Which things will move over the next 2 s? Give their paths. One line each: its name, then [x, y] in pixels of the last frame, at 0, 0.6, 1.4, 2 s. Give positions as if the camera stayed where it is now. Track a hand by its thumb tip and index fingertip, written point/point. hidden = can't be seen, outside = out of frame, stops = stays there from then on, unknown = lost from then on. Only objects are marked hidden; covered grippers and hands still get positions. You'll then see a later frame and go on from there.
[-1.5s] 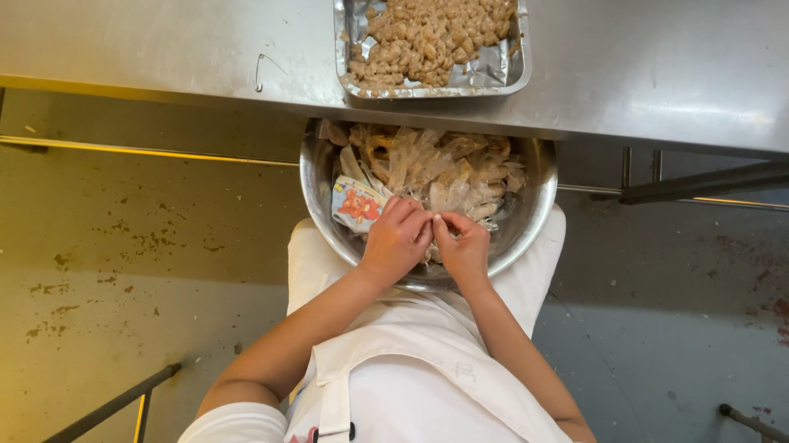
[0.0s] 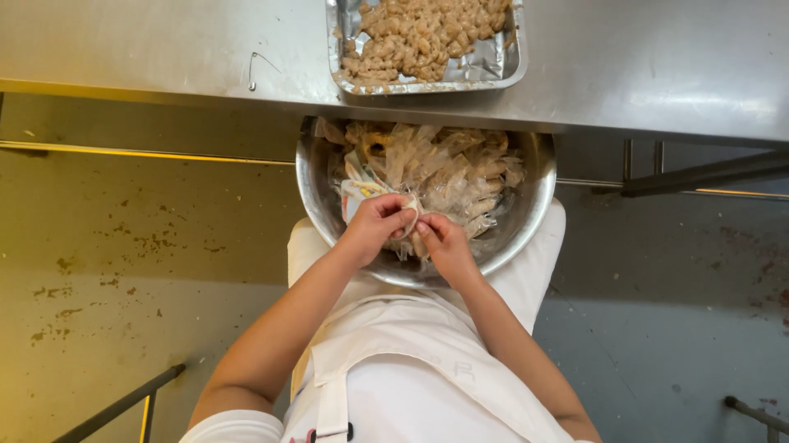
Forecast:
white pouch with orange print: [359, 199] [348, 176] stops
crumpled translucent plastic wrapper: [412, 224] [421, 211] [431, 218] [429, 238]
left hand: [417, 214]/[417, 213] [420, 219]/[422, 175] [434, 174]/[440, 185] [418, 229]/[433, 211]
right hand: [420, 227]/[416, 227] [435, 202]/[428, 190] [435, 211]/[426, 211] [432, 224]/[428, 233]

